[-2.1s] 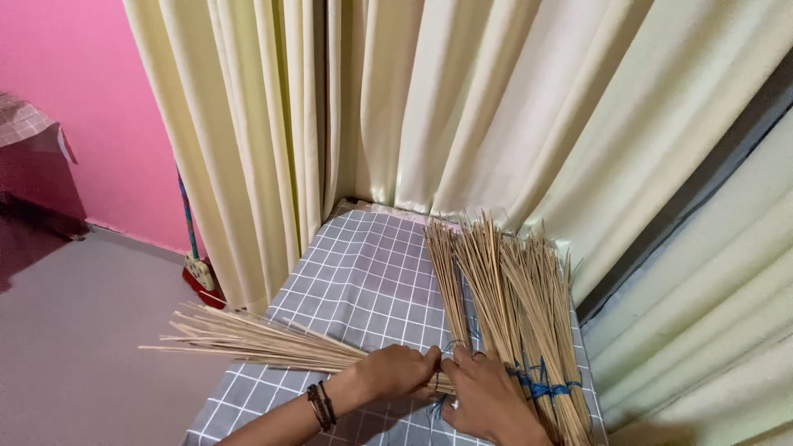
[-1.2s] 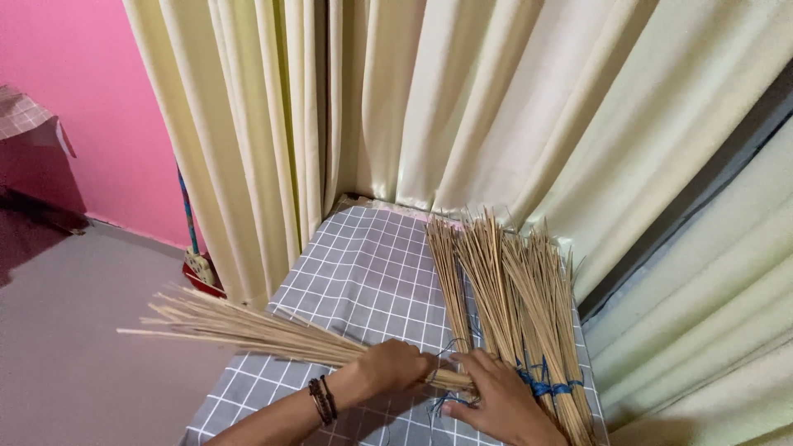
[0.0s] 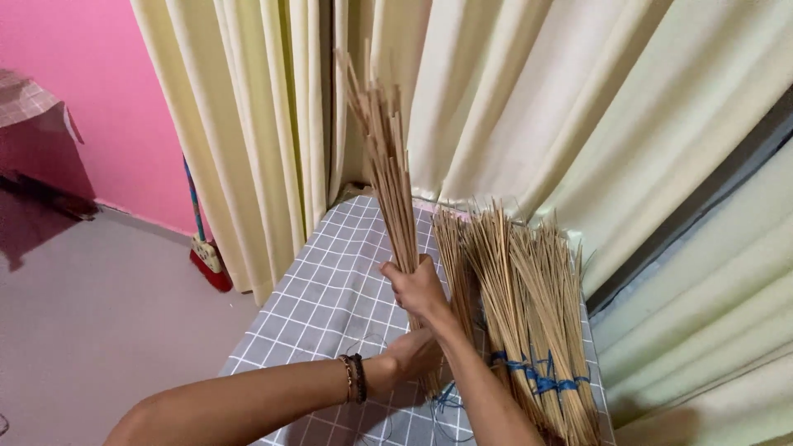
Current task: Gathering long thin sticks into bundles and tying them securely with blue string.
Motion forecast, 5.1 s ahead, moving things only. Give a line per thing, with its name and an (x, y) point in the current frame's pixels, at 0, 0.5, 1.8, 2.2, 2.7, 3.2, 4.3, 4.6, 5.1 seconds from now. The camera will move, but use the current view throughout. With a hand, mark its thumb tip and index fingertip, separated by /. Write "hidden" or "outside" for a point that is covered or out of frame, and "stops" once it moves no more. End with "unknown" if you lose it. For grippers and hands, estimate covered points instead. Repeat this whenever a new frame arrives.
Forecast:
bundle of long thin sticks: (399, 229) (442, 211) (344, 232) (313, 274) (302, 286) (326, 316) (323, 324) (328, 307) (335, 310)
blue string: (446, 400) (446, 400) (446, 400) (446, 400) (434, 380) (447, 348) (467, 332) (448, 306) (436, 329)
left hand: (442, 339)/(440, 344) (407, 316)/(401, 314) (422, 321)/(403, 309) (427, 313)/(411, 301) (421, 325)/(411, 316) (428, 362)/(427, 356) (423, 356)/(457, 335) (436, 328)/(446, 313) (436, 334)/(436, 313)
right hand: (378, 268)/(392, 281) (399, 250)/(408, 258) (435, 307)/(455, 272) (441, 331)/(432, 323) (434, 354)/(434, 363) (454, 331)/(451, 331) (493, 317)/(498, 318) (455, 322)/(459, 284) (430, 329)/(424, 318)

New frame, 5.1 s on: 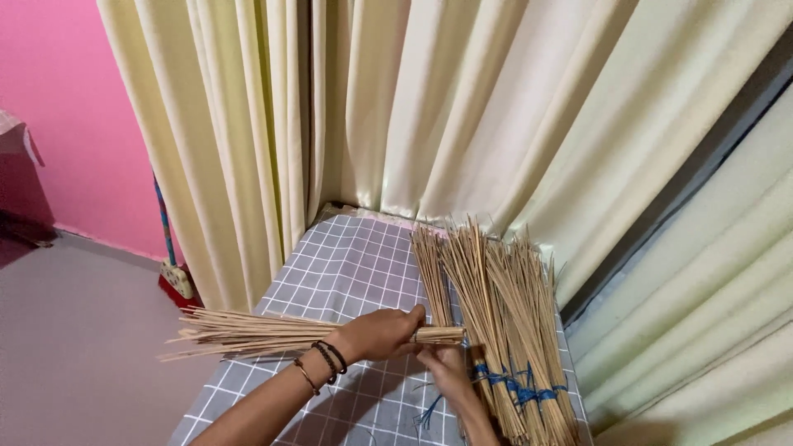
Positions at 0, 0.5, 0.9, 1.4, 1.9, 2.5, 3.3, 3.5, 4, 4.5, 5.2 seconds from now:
bundle of long thin sticks: (316, 334) (317, 335) (311, 330) (308, 330) (318, 348) (306, 339) (323, 344) (323, 347) (302, 362) (302, 345) (318, 361)
blue string: (419, 349) (418, 349) (422, 362) (428, 370) (435, 370) (421, 378) (436, 385) (435, 387) (420, 385) (426, 395) (423, 396)
left hand: (419, 354)/(419, 333) (419, 358)/(419, 338) (414, 352)/(416, 336) (413, 369)/(415, 358) (425, 375)/(434, 359) (408, 361)/(425, 339) (432, 383)/(419, 374) (427, 376)/(422, 368) (420, 366)/(416, 355) (416, 384)/(422, 365) (421, 383)/(418, 376)
right hand: (413, 350)/(406, 339) (423, 345)/(416, 338) (427, 365)/(422, 366) (433, 371)/(427, 374) (439, 357)/(444, 356) (421, 392)/(416, 397) (438, 376)/(440, 376) (437, 370)/(440, 374) (417, 393)/(413, 397) (426, 401)/(426, 401) (429, 376)/(428, 386)

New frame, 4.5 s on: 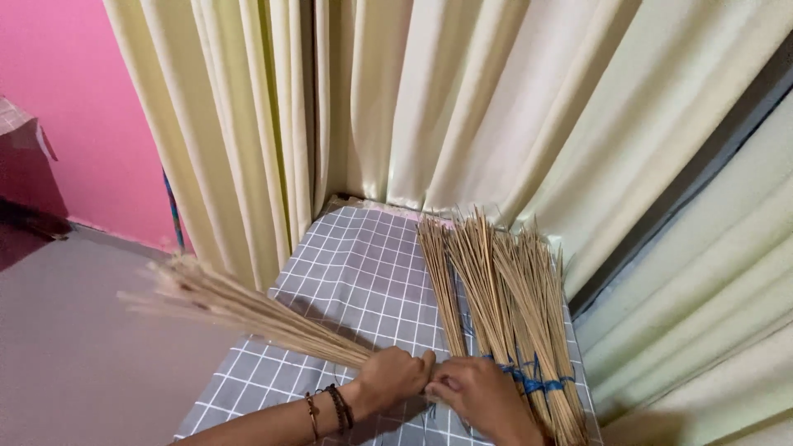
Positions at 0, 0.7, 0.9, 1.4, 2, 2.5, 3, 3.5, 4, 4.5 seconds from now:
bundle of long thin sticks: (307, 336) (323, 351) (323, 352) (304, 336) (315, 337) (319, 338) (309, 328) (324, 345) (314, 342) (306, 335)
left hand: (420, 374)/(426, 355) (425, 374)/(422, 366) (428, 381)/(435, 359) (403, 353)/(415, 337) (420, 369)/(412, 365) (431, 363)/(427, 347) (414, 373)/(416, 365) (427, 372)/(457, 346) (422, 366)/(442, 330) (417, 366)/(427, 351)
right hand: (430, 391)/(430, 391) (434, 366)/(432, 376) (429, 372)/(428, 375) (419, 387)/(410, 388) (436, 367)/(435, 366) (416, 398)/(414, 394) (435, 391)/(428, 392) (438, 373)/(441, 374) (421, 384)/(421, 375) (436, 393)/(441, 404)

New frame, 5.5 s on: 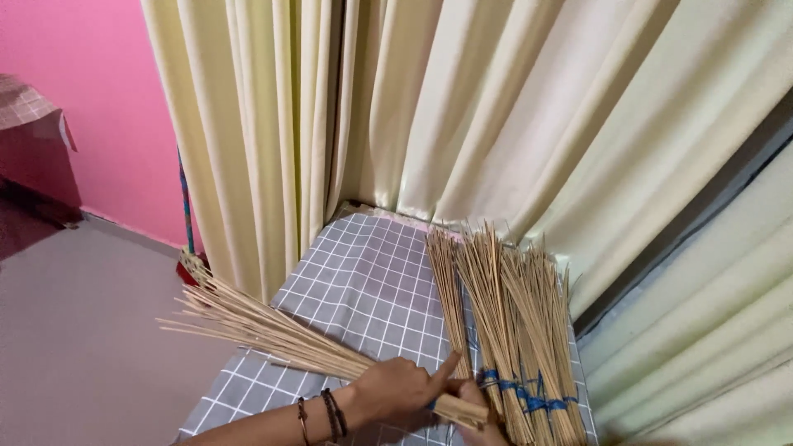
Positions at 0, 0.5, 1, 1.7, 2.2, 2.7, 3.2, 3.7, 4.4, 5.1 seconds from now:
bundle of long thin sticks: (328, 356) (313, 349) (332, 358) (329, 361) (319, 354) (322, 352) (324, 368) (329, 375) (321, 374) (314, 369)
blue string: (432, 404) (426, 395) (434, 412) (430, 415) (428, 386) (445, 394) (438, 409) (432, 413) (426, 399) (432, 381)
left hand: (431, 397)/(461, 354) (421, 380)/(432, 364) (428, 404)/(425, 398) (433, 401)/(448, 376) (430, 378)/(435, 358) (438, 403)/(432, 385) (441, 408)/(437, 384) (436, 424)/(454, 368) (430, 415)/(441, 388) (455, 369)/(451, 367)
right hand: (442, 383)/(438, 393) (425, 409)/(420, 417) (432, 411)/(439, 411) (429, 393)/(439, 397) (424, 402)/(416, 405) (438, 416)/(438, 423) (444, 401)/(444, 400) (444, 397)/(443, 396) (435, 400)/(433, 389) (438, 388)/(437, 389)

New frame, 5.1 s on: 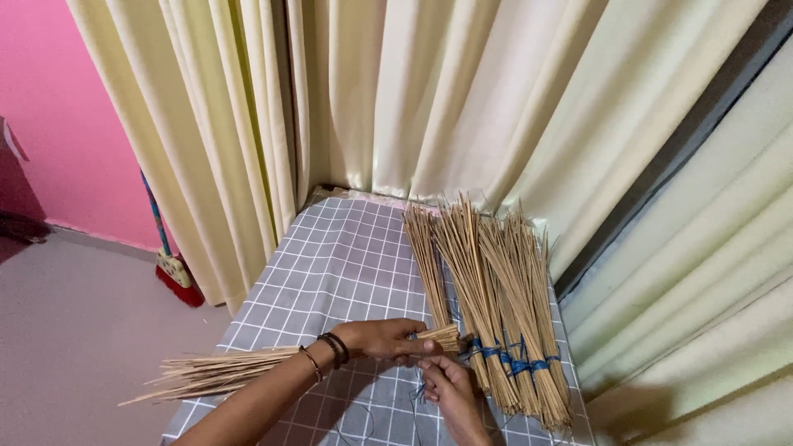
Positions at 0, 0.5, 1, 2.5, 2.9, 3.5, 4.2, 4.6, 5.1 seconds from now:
blue string: (416, 359) (416, 350) (416, 367) (419, 347) (409, 337) (409, 348) (405, 350) (393, 350) (393, 340)
left hand: (433, 347)/(432, 344) (433, 319)/(419, 348) (423, 357)/(422, 366) (422, 356)/(415, 348) (411, 347)/(405, 348) (400, 375)/(407, 347) (381, 383)/(407, 330) (378, 378)/(393, 329) (377, 362)/(395, 313)
right hand: (422, 365)/(422, 366) (426, 370)/(422, 374) (443, 358)/(437, 348) (416, 342)/(416, 342) (407, 341)/(407, 345) (413, 344)/(416, 349) (407, 337)/(410, 342) (394, 336)/(400, 339) (392, 324)/(396, 324)

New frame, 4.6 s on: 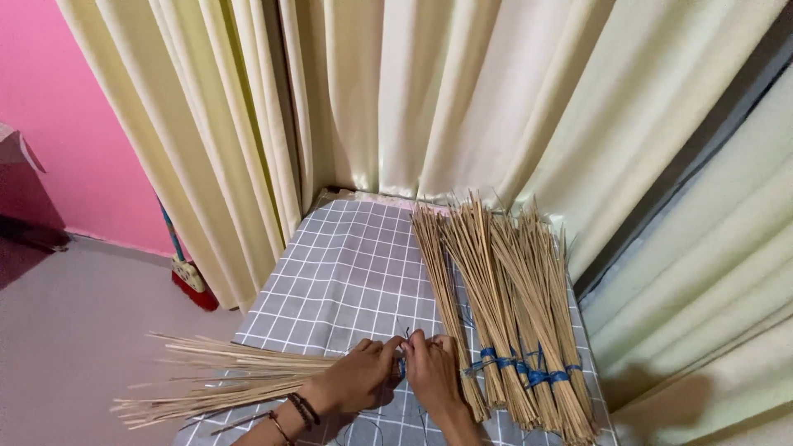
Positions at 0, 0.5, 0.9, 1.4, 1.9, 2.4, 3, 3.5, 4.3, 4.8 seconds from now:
left hand: (387, 389)/(402, 338) (385, 375)/(403, 322) (385, 361)/(403, 324) (396, 361)/(391, 367) (396, 334)/(394, 349) (397, 328)/(397, 340) (393, 330)/(394, 339) (396, 335)/(402, 344) stops
right hand: (404, 344)/(409, 347) (401, 332)/(405, 332) (402, 327)/(406, 329) (402, 333)/(407, 337) (405, 342)/(407, 332) (404, 346)/(406, 345) (402, 342)/(399, 356) (407, 345)/(407, 328) (400, 350)/(401, 348) (407, 346)/(398, 340)

